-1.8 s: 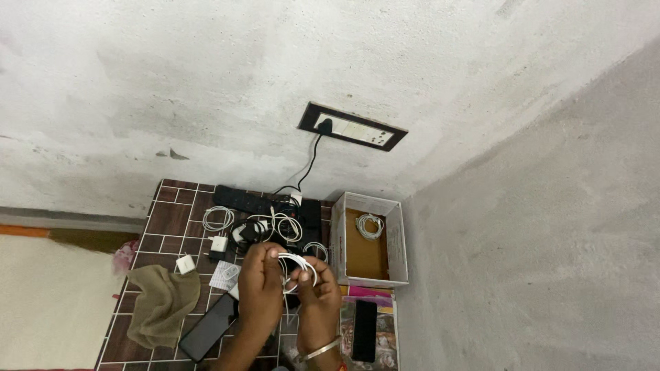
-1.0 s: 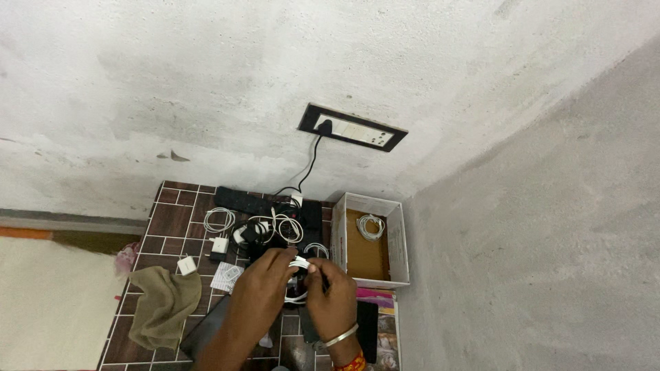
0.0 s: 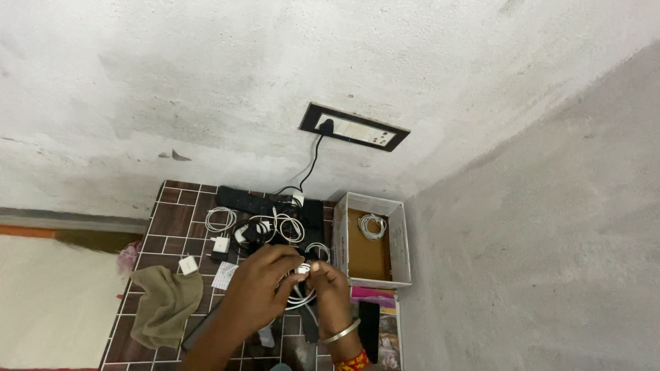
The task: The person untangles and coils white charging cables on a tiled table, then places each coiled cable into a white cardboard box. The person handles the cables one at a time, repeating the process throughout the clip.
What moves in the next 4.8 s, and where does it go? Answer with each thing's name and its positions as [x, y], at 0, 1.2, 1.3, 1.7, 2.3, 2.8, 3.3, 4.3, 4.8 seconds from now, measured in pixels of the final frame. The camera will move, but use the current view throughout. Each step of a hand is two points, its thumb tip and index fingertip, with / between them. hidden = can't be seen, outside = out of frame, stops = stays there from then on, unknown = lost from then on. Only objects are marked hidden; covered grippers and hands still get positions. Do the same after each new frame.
coiled white charging cable: [300, 285] [293, 275] [296, 275] [302, 275] [301, 269] [298, 279] [295, 268] [306, 281] [289, 268]
left hand: [298, 276]/[299, 261] [293, 259]/[293, 242] [297, 263]/[296, 243] [298, 267]/[296, 255] [285, 255]/[292, 244] [299, 271]/[298, 258] [282, 249]/[280, 243] [300, 261]/[306, 244] [277, 250]/[280, 244]
right hand: [314, 262]/[304, 276] [305, 263]/[303, 257] [311, 261]/[308, 256] [314, 260]/[311, 255] [303, 270]/[314, 247] [305, 264]/[299, 253] [303, 265]/[307, 254] [310, 263]/[306, 253] [287, 275]/[295, 253]

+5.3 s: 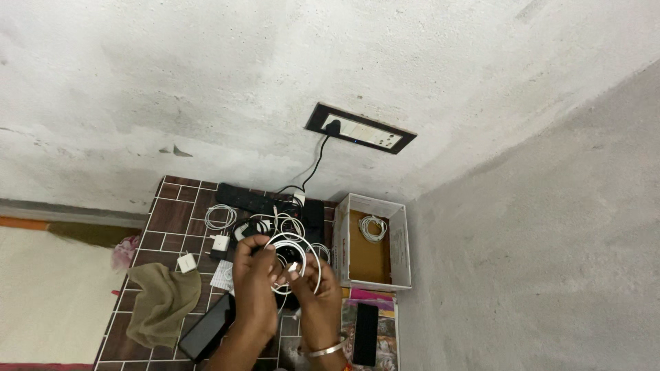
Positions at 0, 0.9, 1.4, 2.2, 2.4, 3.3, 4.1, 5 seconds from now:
coiled white charging cable: [290, 263] [280, 265] [293, 265] [272, 258] [273, 261] [277, 260] [285, 261] [297, 265]
left hand: [273, 250]/[268, 243] [261, 247]/[256, 243] [299, 257]/[291, 233] [259, 242]/[266, 231] [253, 239]/[262, 237] [252, 241]/[263, 233] [263, 249]/[269, 239] [274, 259]/[274, 246]
right hand: [292, 274]/[301, 256] [284, 295]/[292, 252] [303, 284]/[298, 267] [315, 266]/[301, 269] [298, 279]/[294, 283] [289, 279]/[288, 282] [297, 272]/[292, 272] [324, 273]/[317, 248]

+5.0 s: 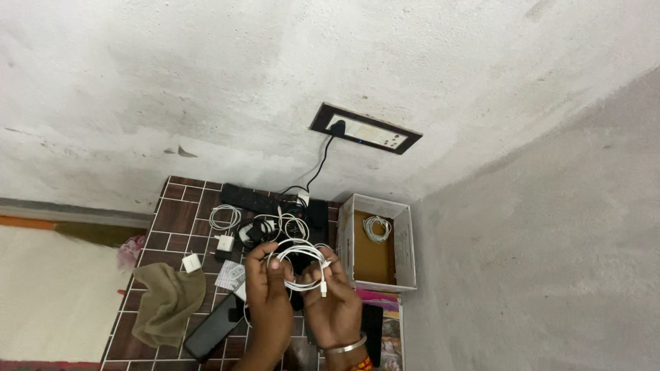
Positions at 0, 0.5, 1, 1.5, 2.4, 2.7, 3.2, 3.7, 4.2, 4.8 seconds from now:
coiled white charging cable: [301, 266] [294, 260] [307, 260] [305, 276] [368, 276] [379, 258] [371, 248] [366, 246] [366, 244] [379, 232]
left hand: [277, 259]/[278, 246] [270, 250]/[281, 241] [297, 252]/[302, 242] [293, 256]/[303, 256] [361, 258]/[362, 258] [372, 257]/[367, 245] [364, 251]/[361, 237] [355, 253]/[356, 237] [359, 254]/[362, 243] [367, 263]/[372, 249]
right hand: [328, 274]/[321, 249] [309, 276]/[319, 243] [328, 270]/[329, 246] [329, 271]/[325, 255] [382, 282]/[381, 275] [390, 268]/[391, 264] [371, 262]/[376, 258] [369, 258]/[371, 256] [363, 262]/[364, 257] [370, 267]/[375, 257]

